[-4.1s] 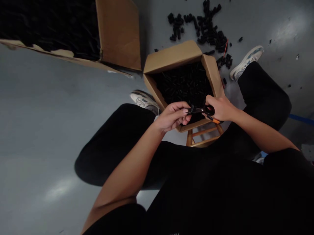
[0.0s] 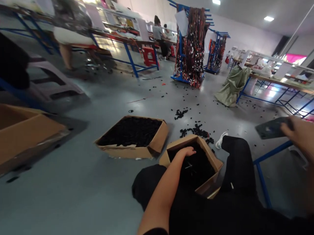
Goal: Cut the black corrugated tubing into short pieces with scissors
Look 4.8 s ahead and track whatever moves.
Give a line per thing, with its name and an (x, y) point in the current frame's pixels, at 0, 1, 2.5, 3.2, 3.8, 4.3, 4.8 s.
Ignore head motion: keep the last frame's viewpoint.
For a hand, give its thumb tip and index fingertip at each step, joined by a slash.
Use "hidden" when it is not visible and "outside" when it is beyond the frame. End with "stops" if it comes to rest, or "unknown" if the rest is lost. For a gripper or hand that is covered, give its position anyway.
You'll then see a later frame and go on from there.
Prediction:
left hand: (200, 152)/(198, 151) (179, 129)/(192, 129) (186, 123)/(193, 124) (184, 124)/(193, 125) (182, 126)/(190, 126) stops

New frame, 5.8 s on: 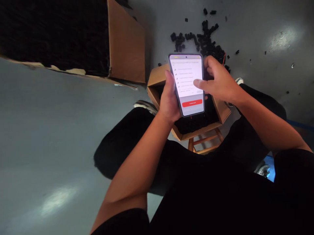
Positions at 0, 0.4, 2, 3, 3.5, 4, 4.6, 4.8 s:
left hand: (167, 62)/(191, 59) (166, 62)/(197, 68) (163, 65)/(191, 61) (167, 62)/(193, 63) (169, 63)/(193, 64) (164, 60)/(188, 59) (164, 63)/(195, 63) (167, 63)/(196, 64)
right hand: (190, 81)/(194, 72) (192, 63)/(202, 74) (193, 89)/(199, 76) (190, 75)/(201, 75) (187, 77)/(201, 76) (195, 93)/(197, 75) (197, 89)/(196, 76) (197, 89)/(195, 76)

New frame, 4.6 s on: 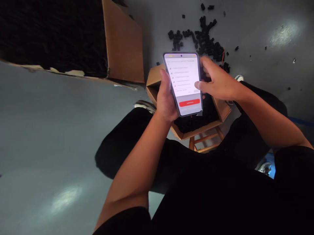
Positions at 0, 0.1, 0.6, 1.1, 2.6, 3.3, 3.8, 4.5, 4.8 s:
right hand: (195, 87)/(193, 73) (195, 87)/(192, 73) (194, 87)/(192, 73) (195, 87)/(194, 73) (194, 94)/(193, 75) (191, 90)/(192, 75) (188, 82)/(193, 76) (198, 93)/(192, 76) (197, 93)/(193, 76)

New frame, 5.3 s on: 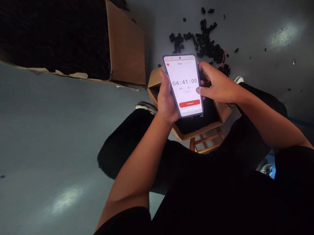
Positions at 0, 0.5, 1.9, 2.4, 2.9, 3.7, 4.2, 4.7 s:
left hand: (157, 63)/(193, 65) (162, 62)/(194, 64) (159, 63)/(191, 64) (159, 64)/(193, 66) (157, 61)/(189, 65) (161, 63)/(196, 76) (161, 60)/(197, 69) (153, 60)/(188, 63)
right hand: (198, 94)/(194, 79) (197, 93)/(194, 78) (198, 93)/(194, 78) (198, 93)/(194, 79) (195, 93)/(189, 78) (196, 91)/(191, 80) (196, 95)/(191, 79) (188, 95)/(184, 74)

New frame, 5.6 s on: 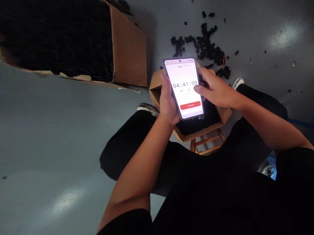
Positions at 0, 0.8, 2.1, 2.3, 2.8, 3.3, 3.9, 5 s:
smartphone: (184, 89) (185, 89) (185, 90) (185, 90) (186, 90) (184, 88) (178, 83) (177, 85)
left hand: (161, 66)/(195, 67) (161, 67)/(193, 70) (160, 67)/(191, 69) (160, 68)/(192, 68) (160, 69)/(193, 71) (156, 65)/(190, 66) (145, 58)/(184, 60) (142, 64)/(182, 62)
right hand: (193, 89)/(190, 82) (194, 88)/(192, 82) (194, 88)/(192, 83) (194, 88)/(191, 81) (190, 84)/(192, 80) (189, 85)/(187, 77) (190, 110)/(182, 64) (190, 113)/(185, 62)

